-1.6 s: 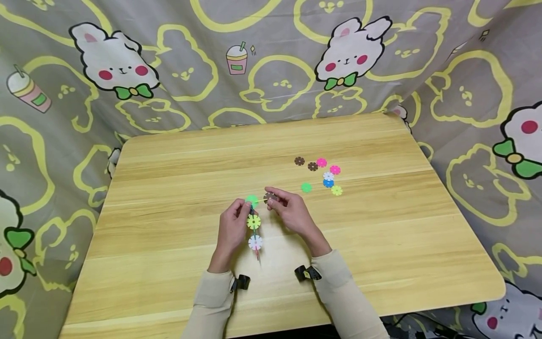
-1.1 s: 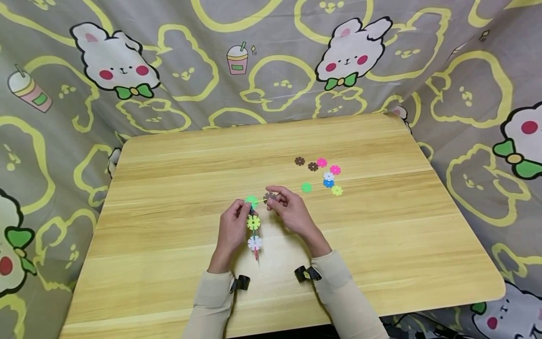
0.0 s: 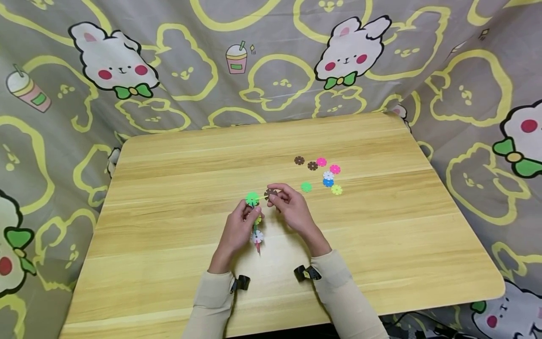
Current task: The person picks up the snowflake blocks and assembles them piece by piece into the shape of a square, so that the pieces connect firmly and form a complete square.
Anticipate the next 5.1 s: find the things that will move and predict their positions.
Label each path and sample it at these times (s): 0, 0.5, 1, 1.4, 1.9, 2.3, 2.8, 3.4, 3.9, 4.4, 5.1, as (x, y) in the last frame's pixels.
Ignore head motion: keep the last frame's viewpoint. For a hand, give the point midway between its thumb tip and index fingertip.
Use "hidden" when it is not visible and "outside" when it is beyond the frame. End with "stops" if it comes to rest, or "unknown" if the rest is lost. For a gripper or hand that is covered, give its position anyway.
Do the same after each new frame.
brown snowflake block: (269, 195) (267, 194) (266, 194) (266, 194) (263, 196) (264, 201) (265, 200) (265, 201) (267, 202) (267, 205) (264, 208)
yellow snowflake block: (336, 189) (336, 189) (336, 188) (334, 192) (332, 194) (330, 195) (301, 194) (279, 198) (277, 200) (277, 203) (274, 208)
pink snowflake block: (258, 248) (256, 246) (254, 247) (256, 248) (258, 250) (247, 254) (249, 254) (247, 256) (250, 257) stops
right hand: (269, 193) (274, 191) (330, 183) (334, 192) (340, 195) (332, 195) (300, 197) (275, 202) (276, 203) (276, 206) (275, 210)

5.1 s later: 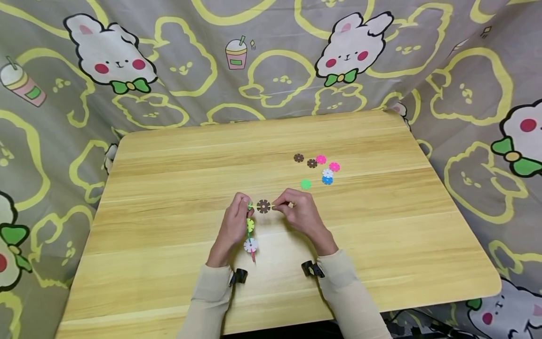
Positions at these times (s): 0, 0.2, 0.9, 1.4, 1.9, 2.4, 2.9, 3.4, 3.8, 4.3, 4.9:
multicolored snowflake block chain: (251, 225) (252, 225) (252, 225) (256, 224) (250, 217) (250, 215) (246, 213) (245, 211) (243, 212) (243, 216) (245, 221)
brown snowflake block: (263, 206) (263, 205) (264, 204) (267, 200) (259, 192) (258, 189) (252, 185) (251, 184) (250, 185) (252, 190) (254, 195)
yellow snowflake block: (274, 206) (274, 205) (274, 205) (277, 200) (269, 189) (268, 185) (261, 180) (260, 179) (259, 182) (261, 188) (264, 192)
pink snowflake block: (253, 256) (255, 256) (256, 256) (261, 256) (256, 249) (257, 245) (261, 241) (264, 237) (267, 234) (285, 207) (291, 196)
left hand: (250, 203) (251, 203) (250, 203) (256, 201) (246, 194) (245, 191) (240, 188) (239, 187) (237, 188) (238, 192) (248, 198)
right hand: (274, 208) (275, 205) (275, 205) (277, 201) (275, 209) (249, 243) (250, 236) (244, 240) (259, 230) (277, 206) (287, 195)

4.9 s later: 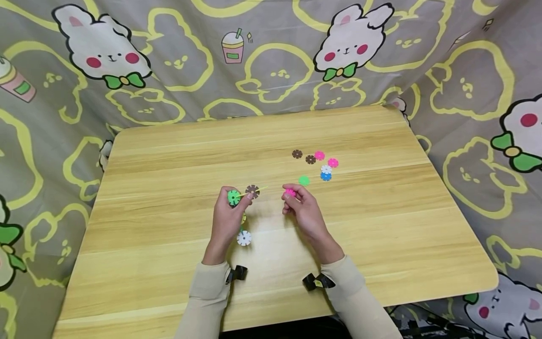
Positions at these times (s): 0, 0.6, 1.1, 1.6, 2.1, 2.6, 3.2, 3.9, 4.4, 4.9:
multicolored snowflake block chain: (243, 218) (244, 220) (246, 222) (246, 223) (248, 222) (249, 223) (250, 224) stops
brown snowflake block: (252, 192) (255, 194) (258, 196) (258, 197) (259, 197) (261, 197) (261, 198) stops
yellow snowflake block: (262, 189) (265, 193) (269, 194) (268, 195) (269, 195) (271, 194) stops
left hand: (246, 195) (251, 194) (255, 196) (255, 196) (256, 196) (257, 198) (259, 200) stops

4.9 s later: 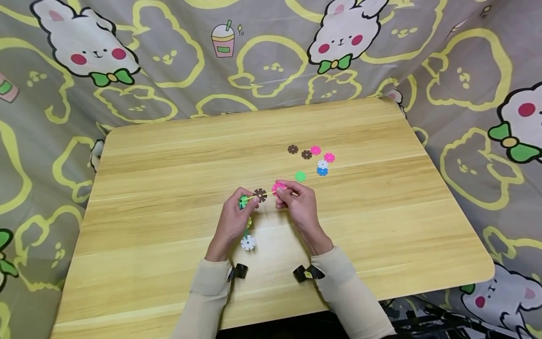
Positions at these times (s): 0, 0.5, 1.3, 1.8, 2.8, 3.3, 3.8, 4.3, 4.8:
multicolored snowflake block chain: (249, 222) (255, 222) (255, 233) (252, 236) (246, 236) stops
brown snowflake block: (260, 195) (263, 193) (258, 212) (253, 213) (244, 211) stops
yellow snowflake block: (269, 193) (272, 188) (257, 201) (251, 203) (242, 201) stops
pink snowflake block: (278, 188) (279, 182) (258, 189) (254, 193) (243, 192) stops
green snowflake block: (300, 176) (300, 176) (300, 176) (300, 176) (299, 177) (299, 179) (288, 180) (263, 189) (257, 193)
left hand: (257, 198) (260, 197) (259, 194) (253, 196) (242, 195) stops
right hand: (276, 186) (279, 179) (258, 189) (259, 189) (300, 174) (299, 179) (288, 181) (263, 193) (256, 197)

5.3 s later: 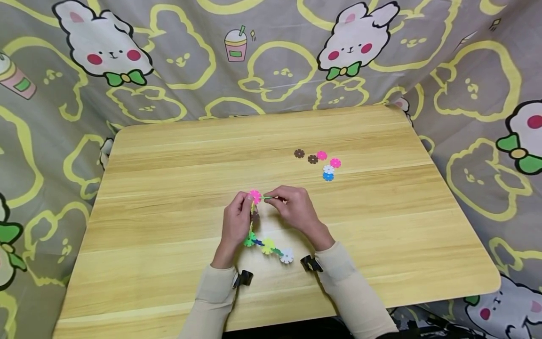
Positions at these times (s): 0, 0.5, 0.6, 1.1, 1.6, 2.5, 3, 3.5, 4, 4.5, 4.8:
white snowflake block: (328, 169) (328, 169) (328, 169) (328, 169) (328, 169) (326, 170) (326, 171) (325, 173) (327, 175) (323, 174) (307, 177)
right hand: (265, 200) (265, 200) (264, 200) (277, 194) (302, 180) (322, 169) (325, 169) (326, 173) (326, 176) (322, 172) (305, 176)

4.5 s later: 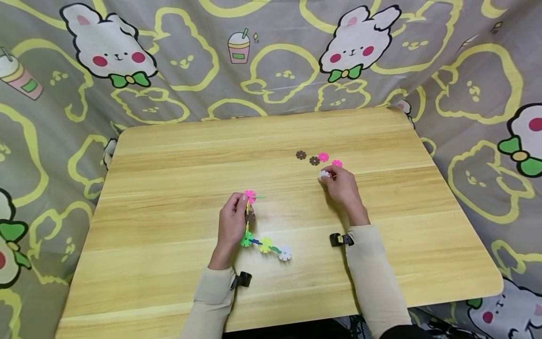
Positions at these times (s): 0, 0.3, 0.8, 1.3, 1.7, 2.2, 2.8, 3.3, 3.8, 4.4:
white snowflake block: (324, 175) (308, 179) (280, 191) (273, 193) (273, 194) (273, 194) (272, 195) (267, 194) (263, 195) (260, 193)
left hand: (248, 198) (248, 198) (249, 198) (249, 198) (251, 198) (252, 200) (253, 200) (251, 193) (260, 195) (256, 193)
right hand: (323, 173) (307, 177) (279, 190) (272, 192) (271, 194) (271, 194) (269, 196) (268, 193) (265, 195) (306, 182)

